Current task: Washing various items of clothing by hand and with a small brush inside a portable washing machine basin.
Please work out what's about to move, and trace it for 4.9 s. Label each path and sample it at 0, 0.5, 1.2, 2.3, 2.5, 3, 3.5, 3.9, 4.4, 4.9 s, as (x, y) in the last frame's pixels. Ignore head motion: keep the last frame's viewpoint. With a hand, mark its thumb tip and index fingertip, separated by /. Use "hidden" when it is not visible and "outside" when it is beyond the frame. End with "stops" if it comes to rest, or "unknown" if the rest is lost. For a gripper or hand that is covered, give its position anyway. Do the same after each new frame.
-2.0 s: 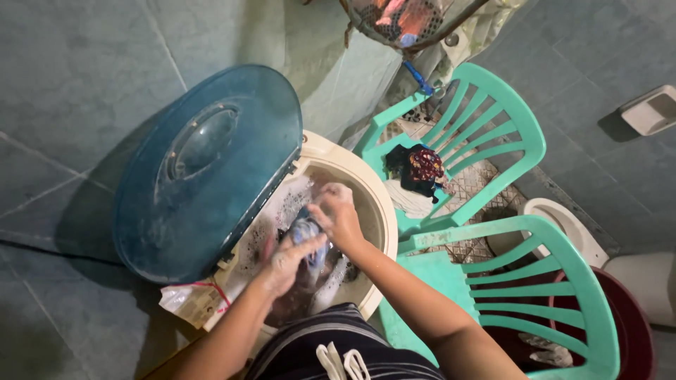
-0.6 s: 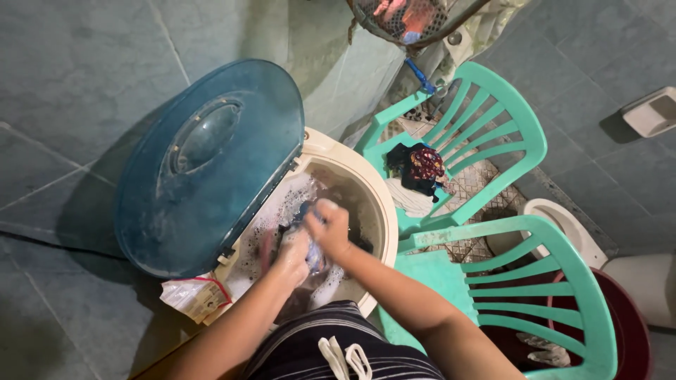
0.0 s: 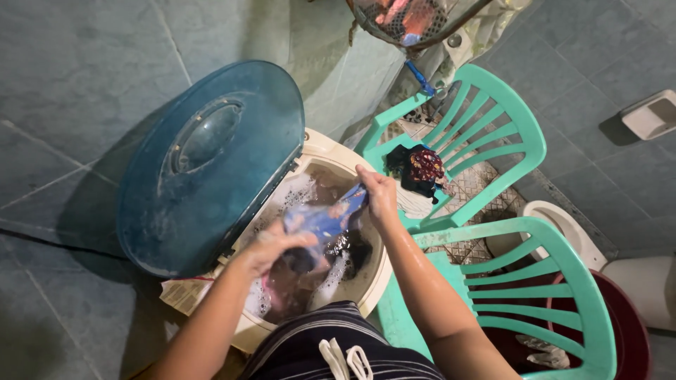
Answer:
blue patterned garment: (322, 220) (296, 212) (299, 233) (302, 223) (313, 237) (314, 251) (316, 246) (278, 271) (279, 252) (281, 264)
white and red detergent sachet: (186, 293) (186, 293) (186, 293) (186, 293) (186, 293) (186, 293) (203, 312) (281, 246) (294, 262) (261, 287)
left hand: (314, 239)/(313, 220) (260, 192)/(282, 188) (287, 215)/(308, 217) (259, 206)/(298, 200) (315, 256)/(309, 240) (302, 285)/(292, 272) (284, 282)/(276, 273) (264, 251)/(268, 251) (267, 241)/(274, 236) (266, 240)/(284, 239)
right hand: (360, 171)/(359, 189) (333, 231)/(326, 212) (285, 242)/(293, 244) (327, 186)/(320, 200) (318, 194)/(317, 208) (247, 292)/(242, 277) (211, 296)/(221, 292) (310, 209)/(285, 206) (328, 245)/(322, 229) (309, 256)/(305, 244)

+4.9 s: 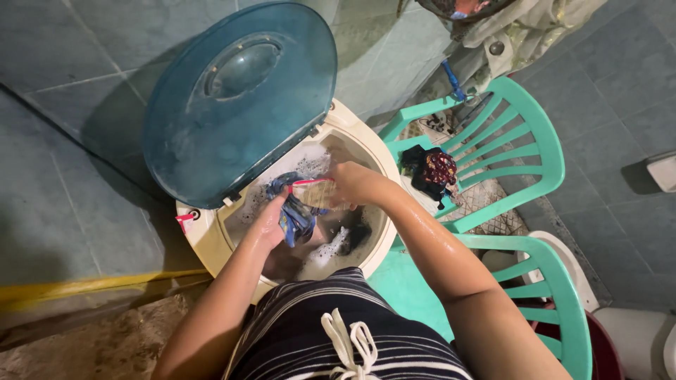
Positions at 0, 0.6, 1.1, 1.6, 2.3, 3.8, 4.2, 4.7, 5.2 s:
blue patterned garment: (296, 212) (298, 211) (300, 212) (297, 210) (303, 225) (306, 197) (302, 194) (298, 207) (310, 189)
white and red detergent sachet: (318, 193) (317, 191) (318, 191) (318, 190) (263, 195) (203, 224) stops
left hand: (287, 186)/(303, 189) (288, 186)/(300, 192) (288, 188)/(299, 194) (287, 188)/(302, 194) (283, 207)/(291, 204) (294, 187)/(303, 191) (286, 181)/(296, 182) (285, 178)/(293, 183) (311, 207)/(312, 196)
right hand: (332, 206)/(329, 195) (335, 201)/(331, 187) (333, 199)/(331, 186) (332, 200)/(338, 186) (279, 198)/(268, 191) (296, 198)/(299, 196) (277, 202)/(291, 210) (294, 185)/(303, 186) (333, 172)/(330, 178)

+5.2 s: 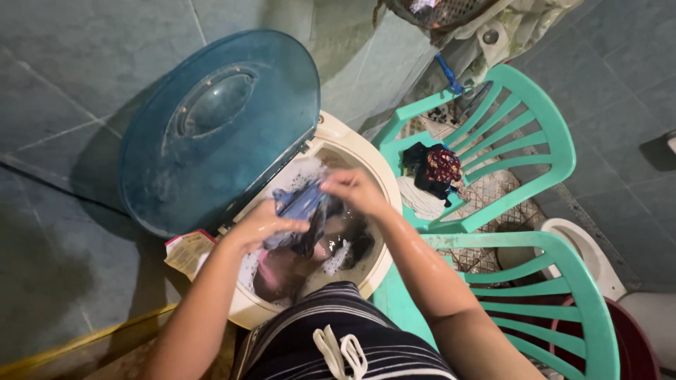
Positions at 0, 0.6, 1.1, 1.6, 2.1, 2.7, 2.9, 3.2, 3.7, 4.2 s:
blue patterned garment: (302, 208) (300, 204) (297, 214) (300, 212) (305, 225) (305, 204) (299, 237) (301, 231) (296, 200) (303, 221)
left hand: (303, 226)/(306, 215) (260, 177)/(287, 183) (285, 220)/(291, 224) (287, 201)/(294, 203) (290, 198)/(295, 206) (285, 201)/(302, 203) (287, 201)/(302, 203) (297, 202)/(309, 211) (271, 198)/(285, 191) (294, 198)/(303, 203)
right hand: (323, 189)/(321, 194) (318, 204)/(309, 191) (272, 228)/(283, 227) (277, 217)/(291, 216) (288, 194)/(302, 200) (274, 216)/(276, 218) (283, 198)/(293, 210) (297, 173)/(303, 176) (333, 204)/(325, 194) (290, 204)/(296, 208)

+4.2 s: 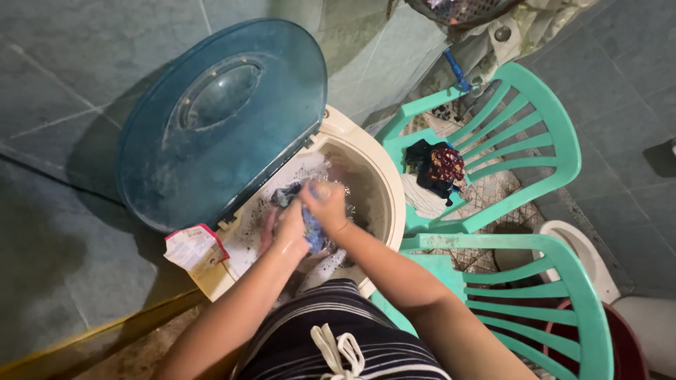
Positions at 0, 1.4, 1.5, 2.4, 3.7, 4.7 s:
blue patterned garment: (306, 217) (310, 206) (316, 209) (296, 224) (292, 216) (305, 210)
left hand: (298, 194)/(307, 199) (287, 194)/(287, 196) (292, 205)/(289, 206) (274, 209)/(280, 211) (276, 225)/(273, 203) (294, 204)/(302, 187)
right hand: (294, 201)/(300, 204) (355, 203)/(353, 198) (355, 198)/(356, 194) (314, 231)/(309, 215) (313, 203)/(313, 202) (327, 212)/(336, 207)

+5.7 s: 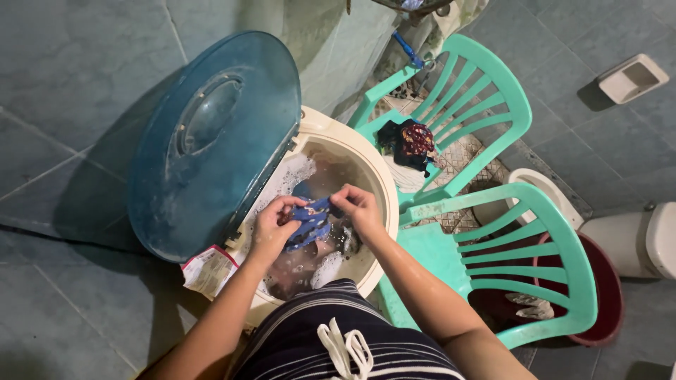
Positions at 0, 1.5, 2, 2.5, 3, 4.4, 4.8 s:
blue patterned garment: (309, 221) (309, 219) (310, 225) (301, 226) (309, 229) (283, 241) (288, 242)
white and red detergent sachet: (209, 271) (209, 271) (209, 271) (209, 271) (222, 276) (289, 219) (287, 225)
left hand: (298, 226)/(304, 207) (309, 255)/(301, 248) (309, 225)/(304, 228) (300, 227)/(302, 210) (297, 260)/(289, 250) (269, 229)/(271, 221) (266, 226)/(272, 223)
right hand: (331, 200)/(333, 205) (330, 189)/(332, 197) (332, 200)/(328, 196) (322, 216)/(315, 214) (243, 272)/(237, 254) (309, 234)/(299, 203) (313, 234)/(303, 206)

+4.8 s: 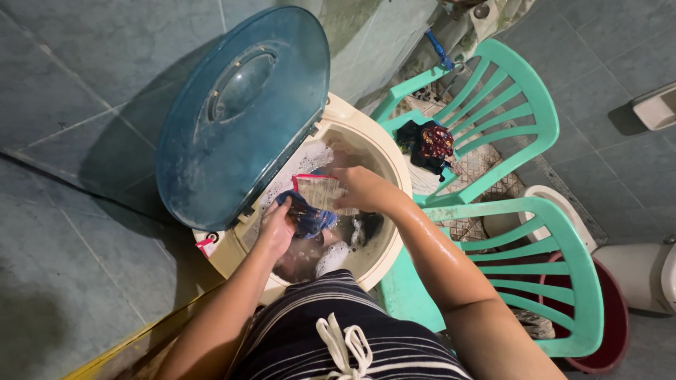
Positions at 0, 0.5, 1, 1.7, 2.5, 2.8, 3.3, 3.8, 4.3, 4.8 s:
blue patterned garment: (306, 216) (308, 216) (311, 216) (309, 226) (310, 213) (306, 222) (306, 218) (330, 211) (328, 203) (320, 200)
white and red detergent sachet: (319, 193) (321, 195) (321, 195) (289, 194) (221, 246) stops
left hand: (287, 198)/(293, 196) (287, 197)/(293, 196) (290, 196)/(300, 196) (281, 200)/(294, 198) (302, 229)/(285, 213) (304, 227)/(281, 203) (291, 215)/(297, 210) (329, 182)/(337, 190) (300, 156)/(313, 165) (300, 179)/(312, 186)
right hand: (338, 208)/(330, 180) (340, 206)/(331, 187) (341, 205)/(331, 186) (294, 203)/(287, 195) (236, 244)/(232, 227) (317, 203)/(319, 204) (335, 206)/(337, 218) (341, 202)/(328, 197) (370, 186)/(355, 179) (335, 211)/(331, 198)

